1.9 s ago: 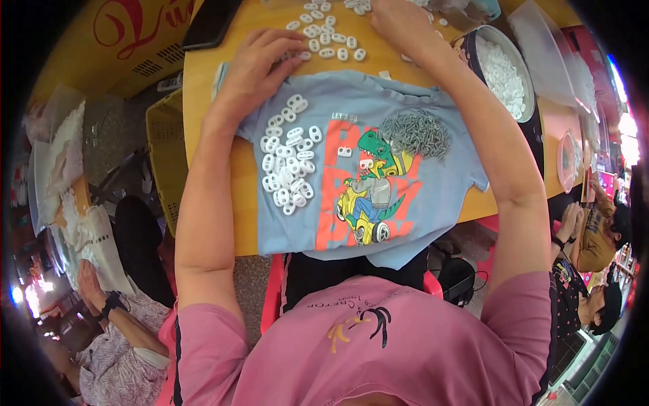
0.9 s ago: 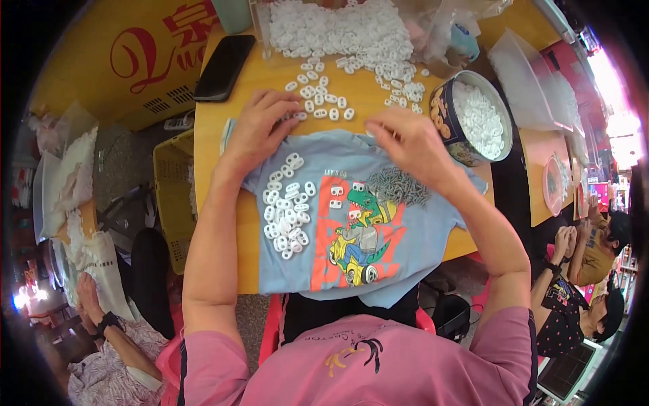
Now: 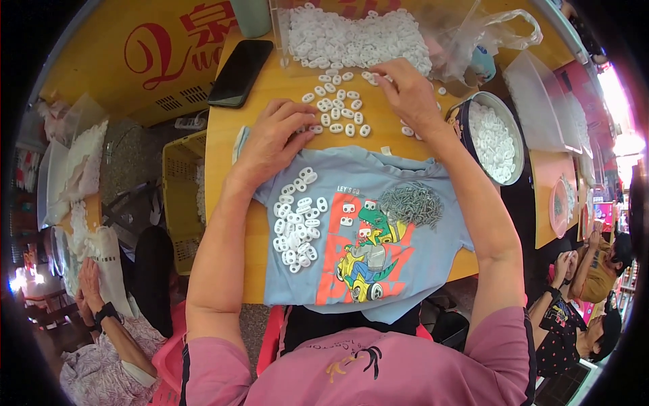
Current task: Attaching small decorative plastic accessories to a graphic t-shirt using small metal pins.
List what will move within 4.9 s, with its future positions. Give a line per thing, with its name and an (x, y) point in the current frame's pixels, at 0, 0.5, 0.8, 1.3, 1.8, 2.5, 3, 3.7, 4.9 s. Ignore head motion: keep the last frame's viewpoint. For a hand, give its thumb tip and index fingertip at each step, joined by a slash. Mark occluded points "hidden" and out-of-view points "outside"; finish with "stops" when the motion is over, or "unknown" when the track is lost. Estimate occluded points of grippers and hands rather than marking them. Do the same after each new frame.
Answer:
right hand: (378, 79)/(376, 71) (370, 82)/(370, 75) (368, 81)/(367, 75) (379, 94)/(370, 86) (387, 87)/(379, 78) (365, 85)/(363, 80) (386, 58)/(385, 50) (379, 70)/(383, 65) (378, 73)/(384, 75)

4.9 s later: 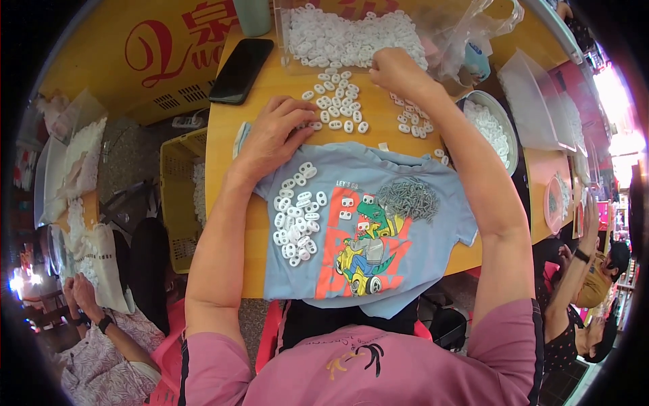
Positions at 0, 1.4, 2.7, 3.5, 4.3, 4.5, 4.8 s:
right hand: (376, 72)/(382, 74) (413, 117)/(415, 111) (385, 107)/(392, 90) (386, 97)/(386, 91) (377, 216)/(370, 204) (377, 214)/(369, 202) (389, 102)/(387, 95)

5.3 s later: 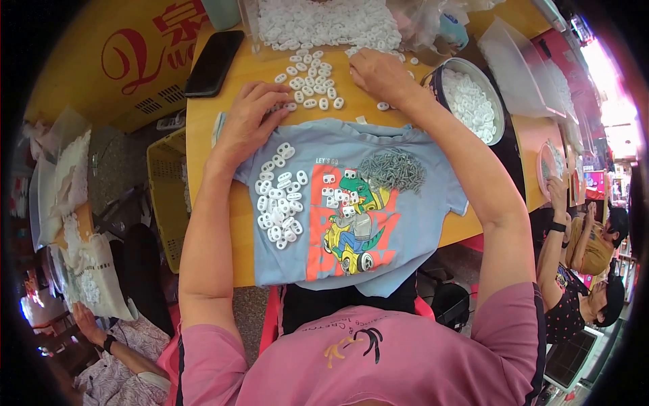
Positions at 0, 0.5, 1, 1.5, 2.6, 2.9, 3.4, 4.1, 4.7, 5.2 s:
white rectangular two-hole plastic piece: hidden (349, 53) (353, 195) hidden hidden hidden hidden hidden hidden hidden
white oval two-hole plastic piece: hidden hidden hidden hidden (393, 74) (337, 90) stops
white oval two-hole plastic piece: hidden hidden hidden hidden hidden hidden (390, 72) (374, 92) hidden hidden
white rectangular two-hole plastic piece: hidden hidden hidden hidden hidden hidden hidden hidden (393, 72) (367, 161)
right hand: (352, 68)/(356, 66) (357, 75)/(355, 71) (370, 189)/(363, 180) (400, 114)/(392, 100) (405, 76)/(400, 71) (389, 68)/(382, 59) (396, 80)/(397, 75) (381, 93)/(383, 91) (402, 81)/(404, 79) (376, 161)/(370, 156)

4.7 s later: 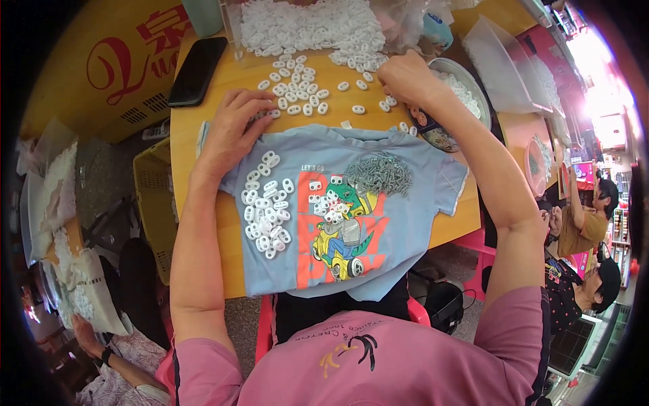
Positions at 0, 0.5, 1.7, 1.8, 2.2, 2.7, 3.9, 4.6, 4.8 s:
white rectangular two-hole plastic piece: (378, 74) (354, 166) hidden hidden hidden hidden hidden hidden hidden
right hand: (388, 83)/(390, 81) (363, 165)/(357, 160) (369, 69)/(370, 65) (365, 71)/(364, 67) (350, 77)/(344, 71) (364, 67)/(364, 61) (355, 73)/(358, 68) (344, 61)/(342, 58) (344, 60)/(341, 59)

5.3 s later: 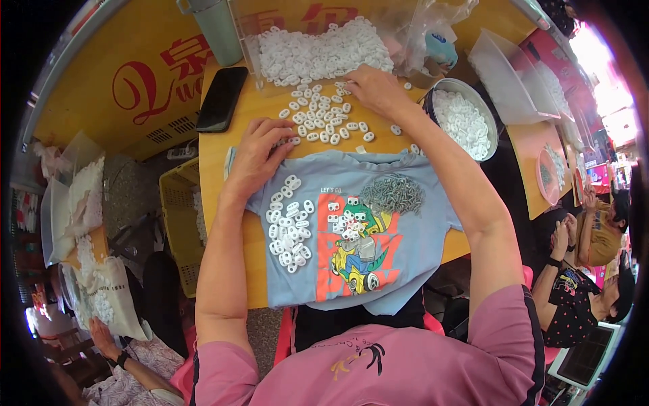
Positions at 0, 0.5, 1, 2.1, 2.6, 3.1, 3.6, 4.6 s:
white rectangular two-hole plastic piece: hidden hidden hidden hidden (336, 75) (349, 206) hidden hidden
right hand: (347, 85)/(349, 81) (338, 94)/(344, 85) (339, 93)/(339, 87) (342, 84)/(341, 83) (343, 85)/(343, 82) (367, 203)/(356, 200) (370, 127)/(369, 121) (347, 101)/(344, 102)

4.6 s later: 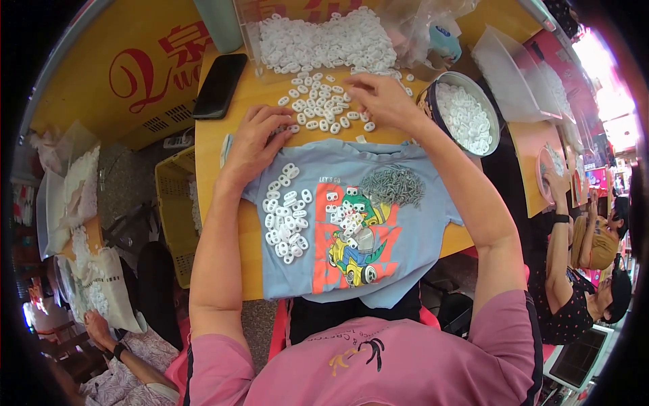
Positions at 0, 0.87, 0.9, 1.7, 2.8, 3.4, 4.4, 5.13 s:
right hand: (352, 90)/(348, 91) (369, 70)/(370, 66) (370, 69)/(371, 66) (356, 81)/(348, 74) (367, 83)/(374, 82) (366, 80)/(352, 69) (358, 81)/(350, 75) (354, 74)/(351, 68)

